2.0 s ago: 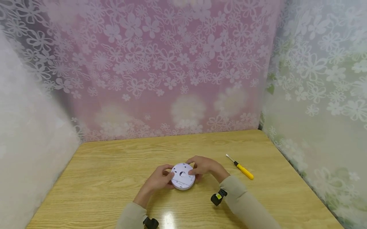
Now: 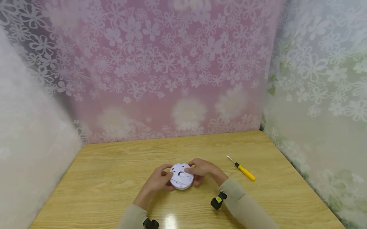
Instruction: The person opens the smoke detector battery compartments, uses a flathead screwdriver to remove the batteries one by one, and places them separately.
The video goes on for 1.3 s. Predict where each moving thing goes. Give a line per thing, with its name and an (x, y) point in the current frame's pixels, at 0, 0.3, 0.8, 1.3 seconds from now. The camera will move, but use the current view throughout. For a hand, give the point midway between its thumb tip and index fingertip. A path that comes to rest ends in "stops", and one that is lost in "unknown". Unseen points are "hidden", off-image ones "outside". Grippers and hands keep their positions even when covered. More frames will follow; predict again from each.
round white smoke detector: (182, 176) (181, 173) (179, 167) (180, 172)
right hand: (188, 170) (187, 162) (184, 164) (186, 170)

